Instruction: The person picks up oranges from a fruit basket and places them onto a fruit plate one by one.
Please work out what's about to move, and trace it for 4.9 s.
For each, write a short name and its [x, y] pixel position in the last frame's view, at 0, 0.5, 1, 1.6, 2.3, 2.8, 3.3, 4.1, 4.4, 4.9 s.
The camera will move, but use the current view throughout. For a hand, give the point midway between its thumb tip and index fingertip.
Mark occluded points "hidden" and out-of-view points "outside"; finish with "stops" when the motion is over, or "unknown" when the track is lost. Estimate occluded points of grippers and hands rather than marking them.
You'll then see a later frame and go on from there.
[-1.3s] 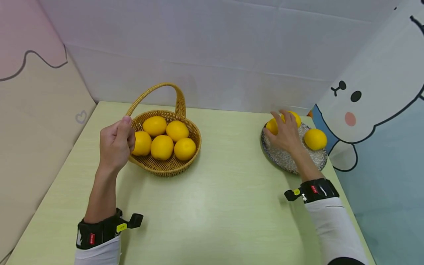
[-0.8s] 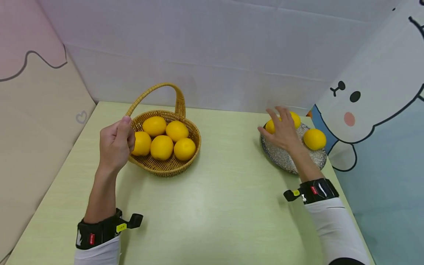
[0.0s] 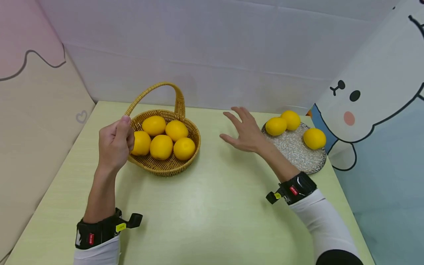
yellow citrus fruit: [184, 149] [184, 149] [184, 149] [182, 149] [182, 148] [182, 147] [181, 139] [188, 131] [203, 129] [230, 127]
right hand: [223, 125] [193, 135] [172, 144] [173, 154] [175, 153] [175, 150] [174, 139] [182, 132] [198, 131] [226, 129]

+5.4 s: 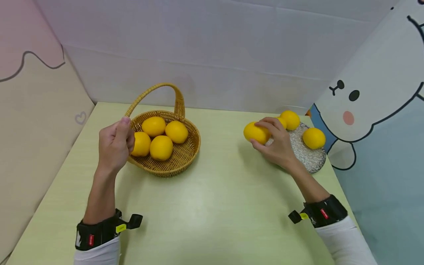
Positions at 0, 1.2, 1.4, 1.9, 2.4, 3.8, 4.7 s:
yellow citrus fruit: [257, 133] [311, 152] [313, 153] [316, 151] stops
right hand: [254, 133] [308, 151] [310, 152] [313, 150] [317, 148] [315, 146] [300, 138]

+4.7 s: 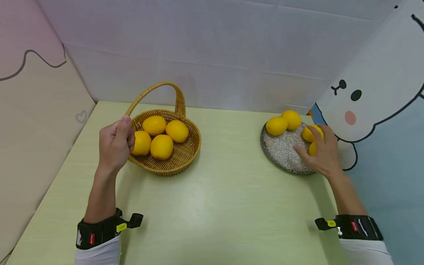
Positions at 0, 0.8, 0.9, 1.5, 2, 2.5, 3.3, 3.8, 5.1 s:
right hand: [301, 137] [242, 129] [233, 129] [191, 132] [166, 136] [151, 143] [152, 149] [155, 152] [154, 146]

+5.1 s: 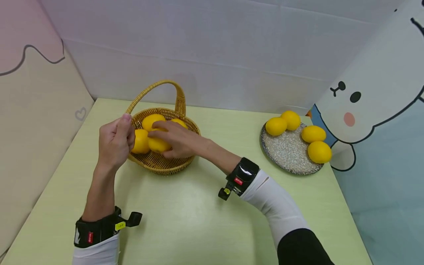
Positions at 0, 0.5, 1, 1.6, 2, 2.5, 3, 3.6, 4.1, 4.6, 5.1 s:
yellow citrus fruit: [160, 142] [161, 131] [170, 130] [191, 126] [213, 124] [240, 125] [266, 129] [292, 134] [298, 135] [297, 136] [294, 137]
right hand: [154, 145] [156, 136] [164, 134] [186, 129] [208, 127] [236, 127] [262, 130] [287, 133] [293, 134] [291, 135] [288, 136]

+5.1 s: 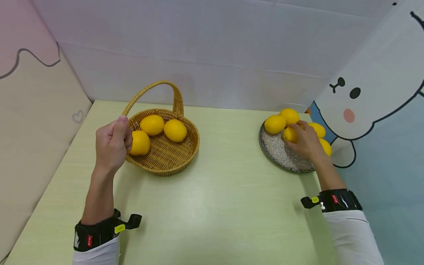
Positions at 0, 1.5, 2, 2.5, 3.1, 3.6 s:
right hand: [288, 134] [287, 125] [269, 124] [240, 123] [200, 129] unknown

